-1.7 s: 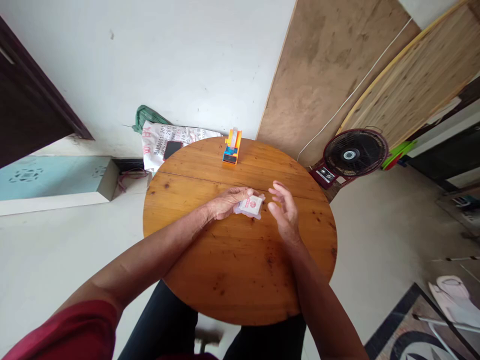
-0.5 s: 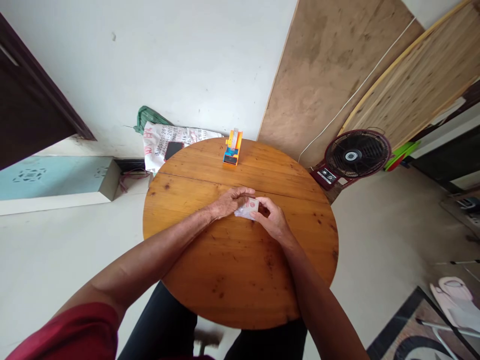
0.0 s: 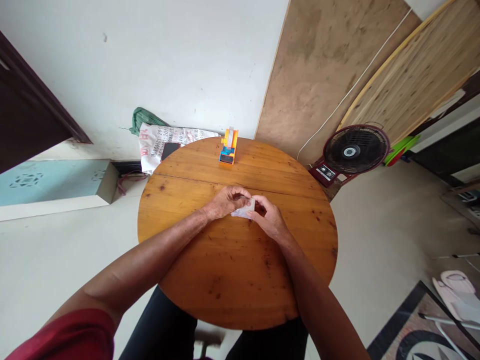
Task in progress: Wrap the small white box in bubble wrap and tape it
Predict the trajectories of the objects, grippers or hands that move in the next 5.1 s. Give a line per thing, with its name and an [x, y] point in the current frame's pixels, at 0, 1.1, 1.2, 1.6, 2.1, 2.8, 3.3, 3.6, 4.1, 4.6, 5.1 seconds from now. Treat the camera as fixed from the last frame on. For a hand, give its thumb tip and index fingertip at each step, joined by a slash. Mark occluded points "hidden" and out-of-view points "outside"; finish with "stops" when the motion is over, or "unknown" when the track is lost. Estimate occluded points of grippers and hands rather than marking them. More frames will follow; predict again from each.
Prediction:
left hand: [253, 203]/[251, 201] [253, 203]/[249, 199] [252, 202]/[248, 201] [246, 196]/[246, 201] [249, 201]/[249, 205] [245, 206]/[249, 206] [242, 200]/[242, 194] [245, 202]/[245, 193] [243, 196]/[242, 191] [246, 203]/[245, 198] [236, 188]/[235, 186]
right hand: [249, 212]/[249, 201] [248, 214]/[248, 202] [248, 214]/[248, 202] [247, 214]/[247, 201] [247, 214]/[248, 202] [248, 214]/[249, 202] [248, 214]/[249, 197] [248, 215]/[247, 201] [251, 218]/[253, 193] [249, 215]/[248, 198] [267, 208]/[265, 189]

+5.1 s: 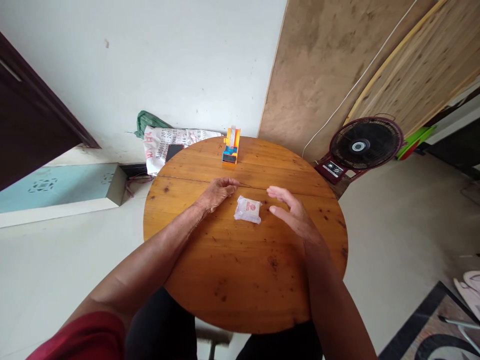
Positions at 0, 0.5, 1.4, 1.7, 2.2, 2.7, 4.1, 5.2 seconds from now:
left hand: [239, 188]/[239, 186] [240, 188]/[240, 187] [252, 206]/[250, 185] [250, 205]/[249, 185] [252, 204]/[250, 186] [253, 205]/[252, 189] [253, 204]/[256, 203] [253, 204]/[256, 201]
right hand: [272, 208]/[270, 189] [272, 200]/[266, 196] [261, 190]/[259, 192] [258, 185]/[257, 188] [256, 188]/[256, 191] [258, 190]/[257, 193] [255, 200]/[251, 210] [261, 197]/[254, 199]

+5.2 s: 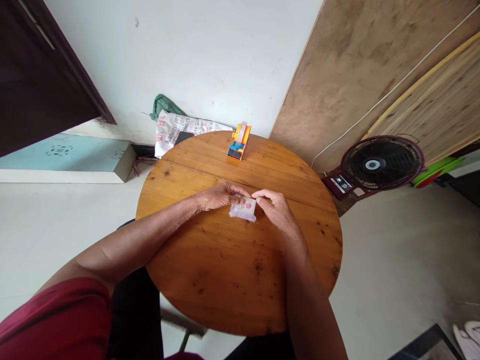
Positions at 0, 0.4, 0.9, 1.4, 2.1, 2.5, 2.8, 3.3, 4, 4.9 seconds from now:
right hand: [258, 198]/[251, 198] [262, 195]/[254, 193] [261, 197]/[252, 193] [261, 198]/[252, 191] [259, 197]/[252, 201] [249, 204]/[248, 203] [257, 197]/[250, 201] [256, 196]/[251, 201] [256, 199]/[250, 209] [262, 199]/[257, 200]

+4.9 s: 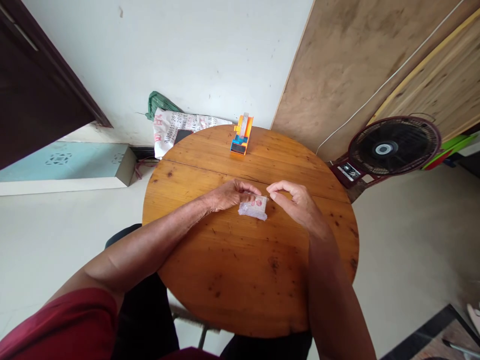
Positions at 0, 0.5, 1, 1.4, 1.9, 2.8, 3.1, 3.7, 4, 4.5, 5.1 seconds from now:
left hand: [259, 200]/[262, 198] [263, 201]/[264, 199] [262, 201]/[263, 198] [262, 202]/[264, 199] [251, 190]/[255, 188] [256, 205]/[261, 197] [256, 205]/[261, 199] [249, 189]/[251, 187] [245, 185]/[247, 185] [245, 185]/[246, 186] [257, 196]/[252, 196]
right hand: [274, 195]/[268, 195] [270, 196]/[261, 181] [271, 195]/[263, 181] [269, 196]/[260, 184] [274, 192]/[266, 184] [261, 211]/[257, 191] [262, 210]/[256, 204] [276, 194]/[268, 192] [277, 195]/[268, 194] [282, 189]/[274, 187] [281, 189]/[273, 188]

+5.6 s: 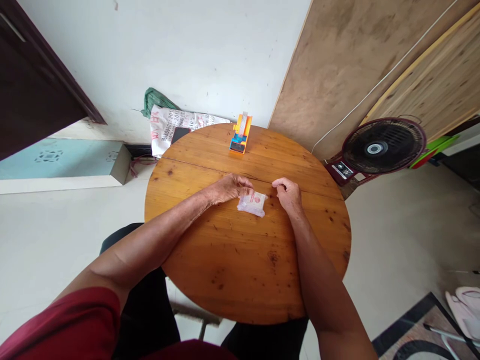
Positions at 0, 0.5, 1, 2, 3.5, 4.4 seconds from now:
left hand: [256, 195]/[252, 194] [246, 183]/[244, 185] [251, 180]/[241, 185] [243, 185]/[245, 186] [253, 190]/[251, 190] [252, 190]/[250, 190]
right hand: [280, 187]/[271, 185] [279, 187]/[271, 186] [278, 186]/[272, 184] [275, 189]/[270, 189] [263, 204]/[259, 188] [263, 195]/[260, 197]

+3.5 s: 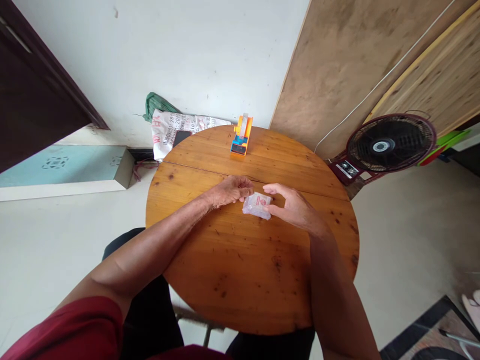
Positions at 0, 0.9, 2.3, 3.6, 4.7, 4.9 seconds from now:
small white box: [259, 204] [258, 204] [260, 207] [259, 213] stops
left hand: [256, 192]/[254, 192] [255, 192]/[252, 192] [263, 210]/[268, 191] [264, 217]/[267, 179] [263, 196]/[270, 193] [261, 191]/[264, 190]
right hand: [266, 206]/[261, 191] [266, 197]/[263, 199] [273, 187]/[268, 189] [288, 178]/[284, 181] [295, 176]/[292, 180] [278, 187]/[278, 198]

